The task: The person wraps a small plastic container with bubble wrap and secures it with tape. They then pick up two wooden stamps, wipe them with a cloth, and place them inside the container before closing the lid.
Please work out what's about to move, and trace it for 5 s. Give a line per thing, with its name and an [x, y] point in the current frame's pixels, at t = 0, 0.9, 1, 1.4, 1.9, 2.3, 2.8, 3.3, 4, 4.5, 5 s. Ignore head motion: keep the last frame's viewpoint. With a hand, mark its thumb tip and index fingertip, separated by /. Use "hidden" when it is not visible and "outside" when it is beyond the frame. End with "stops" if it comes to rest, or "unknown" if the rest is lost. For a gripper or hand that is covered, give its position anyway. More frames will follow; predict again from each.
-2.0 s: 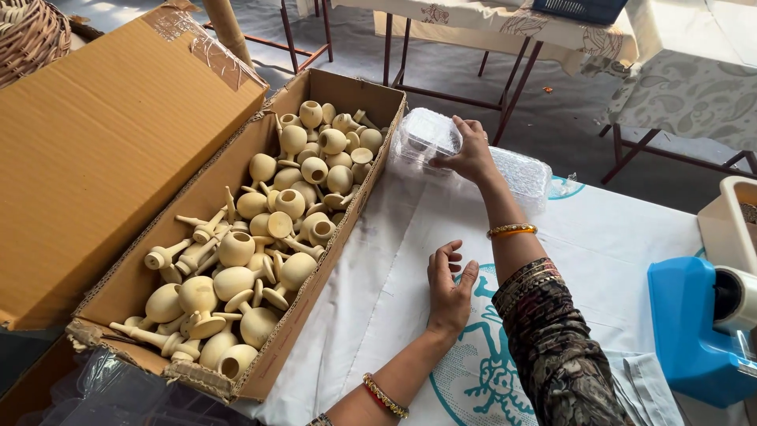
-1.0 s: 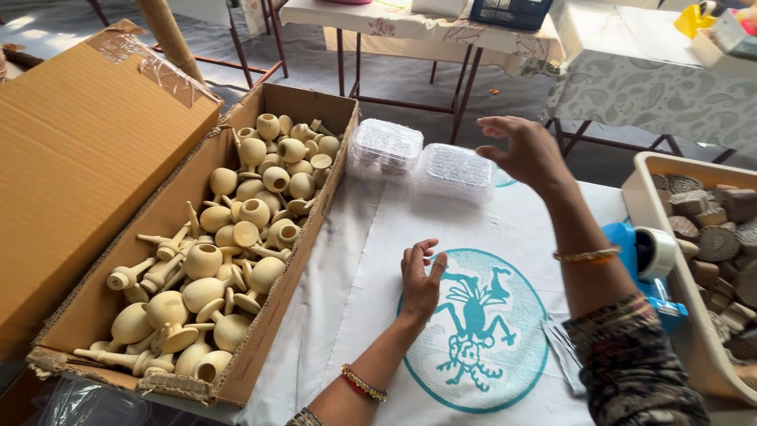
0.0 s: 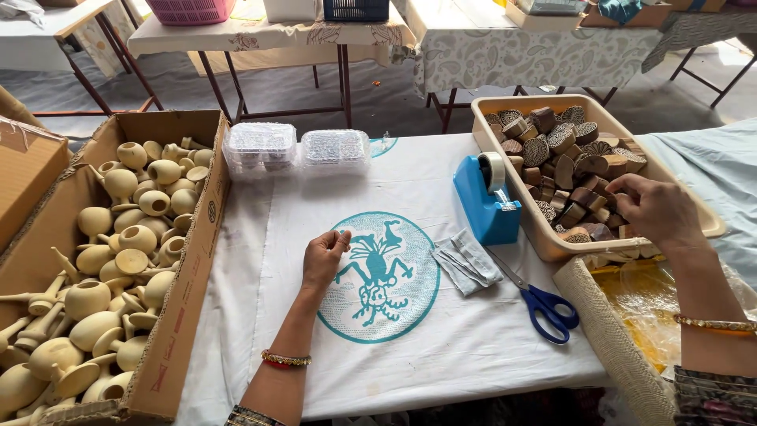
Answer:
left hand: [352, 234]/[347, 251] [356, 245]/[354, 250] stops
right hand: [618, 197]/[612, 188] [600, 232]/[600, 201] [611, 228]/[602, 196] [559, 219]/[567, 185] [559, 224]/[560, 204] [565, 221]/[558, 203] [562, 219]/[568, 204] [558, 230]/[565, 202] [571, 222]/[571, 207] [552, 222]/[570, 203] [561, 186]/[574, 166]

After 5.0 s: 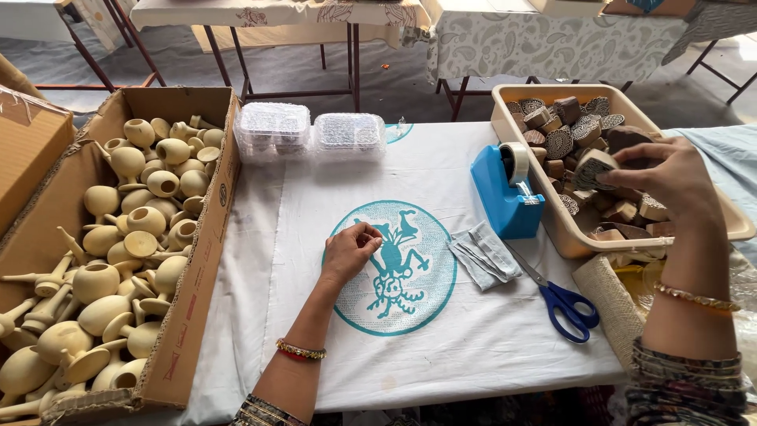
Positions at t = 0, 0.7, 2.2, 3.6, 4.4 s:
grey wiping cloth: [484, 254] [484, 254] [471, 241] [450, 203] [459, 206]
heart-shaped wooden stamp: [595, 169] [377, 243] stops
dark leaf-shaped wooden stamp: [629, 144] [417, 222] [424, 245] [432, 225] [444, 227]
left hand: [380, 239]/[379, 238] [379, 238]/[376, 232] [431, 260]/[419, 234] [441, 223]/[431, 202] [463, 225]/[450, 229]
right hand: [602, 184]/[616, 163] [424, 237]/[413, 212] [487, 259]/[462, 236] [456, 212]/[442, 190] [473, 209]/[452, 186]

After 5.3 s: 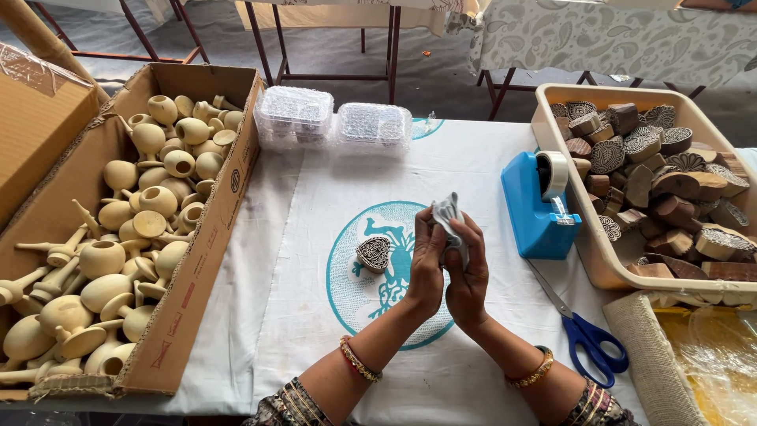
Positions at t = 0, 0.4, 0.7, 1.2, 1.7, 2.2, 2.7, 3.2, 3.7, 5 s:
grey wiping cloth: [450, 222] [450, 220] [441, 221] [455, 219] [431, 223] [423, 228] [441, 223] [443, 223] [421, 230] [433, 221]
dark leaf-shaped wooden stamp: [440, 239] [442, 236] [436, 248] [434, 230] [424, 242] [411, 237] [433, 249] [418, 223] [396, 212] [398, 224]
left hand: [438, 227]/[446, 212] [446, 233]/[445, 216] [420, 226]/[429, 209] [437, 227]/[431, 214] [399, 218]/[414, 224] [395, 214]/[405, 203] [426, 229]/[431, 214] [419, 223]/[397, 216] [412, 218]/[382, 191] [410, 213]/[396, 204]
right hand: [453, 249]/[451, 223] [458, 242]/[457, 229] [454, 241]/[450, 234] [463, 234]/[461, 208] [435, 250]/[437, 219] [432, 253]/[428, 225] [454, 239]/[444, 218] [452, 233]/[444, 216] [427, 249]/[423, 222] [442, 239]/[436, 220]

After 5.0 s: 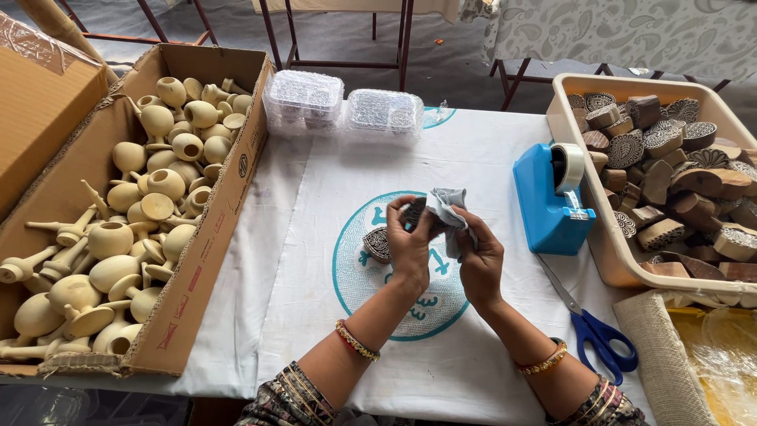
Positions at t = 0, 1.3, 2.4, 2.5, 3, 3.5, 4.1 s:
grey wiping cloth: [450, 213] [449, 205] [442, 214] [460, 208] [458, 212] [449, 210] [470, 205]
heart-shaped wooden stamp: [377, 244] [377, 244] [377, 244] [377, 244] [377, 244] [377, 244] [395, 239]
dark leaf-shaped wooden stamp: [414, 215] [445, 224] [433, 213] [450, 218] [450, 223] [423, 206] [452, 250]
left hand: [427, 204]/[413, 195] [445, 214]/[432, 222] [426, 211]/[422, 191] [445, 215]/[434, 198] [448, 216]/[426, 218] [415, 192]/[406, 191] [405, 261]/[395, 219]
right hand: [458, 232]/[453, 212] [460, 227]/[455, 207] [452, 236]/[445, 216] [471, 224]/[465, 205] [466, 231]/[462, 209] [464, 230]/[457, 212] [484, 215]/[475, 200]

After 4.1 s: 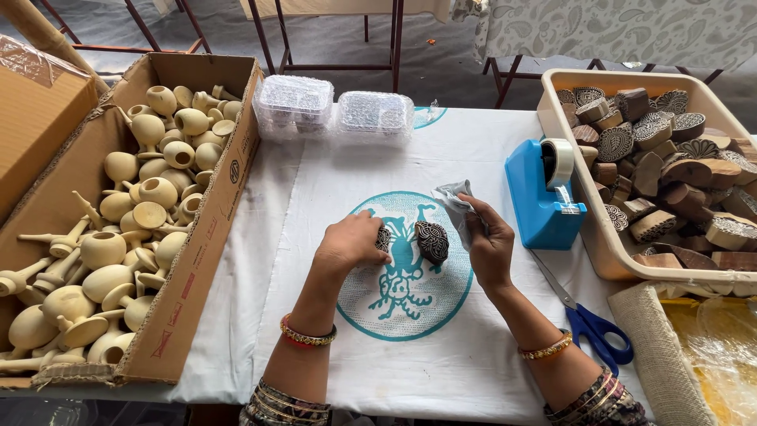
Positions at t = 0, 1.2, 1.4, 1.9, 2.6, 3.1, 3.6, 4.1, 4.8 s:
grey wiping cloth: [455, 202] [448, 201] [443, 206] [445, 203] [444, 211] [414, 215] [431, 201] [439, 199] [473, 189]
heart-shaped wooden stamp: [381, 239] [430, 215] [411, 205] [413, 202] [404, 197] [409, 223] [422, 222] [431, 223] [426, 211]
left hand: [393, 261]/[382, 219] [450, 230]/[429, 191] [435, 211]/[418, 188] [430, 206]/[414, 176] [406, 195]/[396, 174] [403, 204]/[417, 181] [406, 202]/[424, 198] [412, 202]/[437, 200] [398, 193]/[422, 196]
right hand: [470, 212]/[460, 197] [459, 222]/[456, 197] [450, 230]/[447, 205] [454, 225]/[450, 200] [451, 227]/[447, 205] [433, 236]/[415, 221] [446, 223]/[434, 201] [455, 218]/[439, 199] [485, 206]/[479, 185]

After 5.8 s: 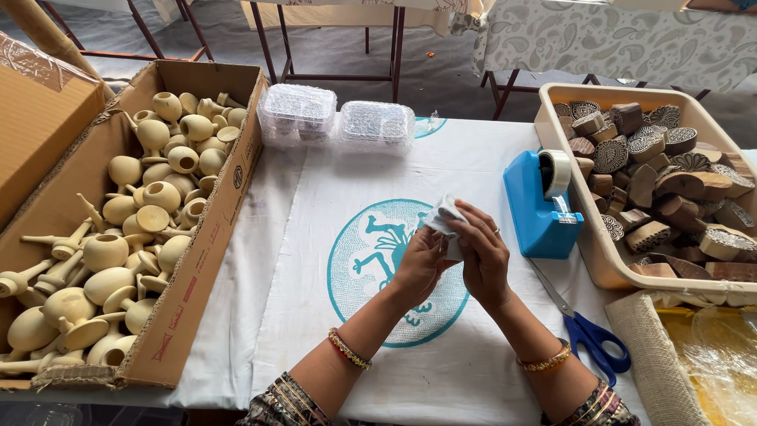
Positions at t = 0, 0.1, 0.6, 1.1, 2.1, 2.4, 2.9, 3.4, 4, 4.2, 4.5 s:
grey wiping cloth: [445, 220] [465, 213] [450, 230] [426, 230] [467, 214] [469, 212] [465, 221] [426, 224] [477, 234] [476, 233] [500, 240]
heart-shaped wooden stamp: [442, 240] [462, 237] [423, 219] [420, 219] [414, 219] [400, 230] [380, 246] stops
dark leaf-shaped wooden stamp: [437, 256] [437, 256] [437, 256] [437, 256] [437, 256] [437, 256] [449, 231] [449, 246] [449, 261] [445, 263] [437, 258]
left hand: [447, 233]/[458, 222] [451, 230]/[464, 219] [424, 214]/[421, 196] [406, 215]/[438, 224] [442, 223]/[436, 214] [418, 256]/[391, 226] [447, 231]/[449, 212] [421, 228]/[439, 222] [439, 272]/[462, 248] [421, 271]/[462, 244] [378, 256]/[400, 206]
right hand: [460, 231]/[446, 218] [483, 216]/[470, 204] [457, 235]/[453, 213] [434, 248]/[420, 233] [484, 220]/[474, 197] [487, 221]/[477, 197] [479, 224]/[472, 204] [441, 249]/[419, 238] [490, 223]/[476, 219] [481, 247]/[471, 236] [447, 286]/[413, 236]

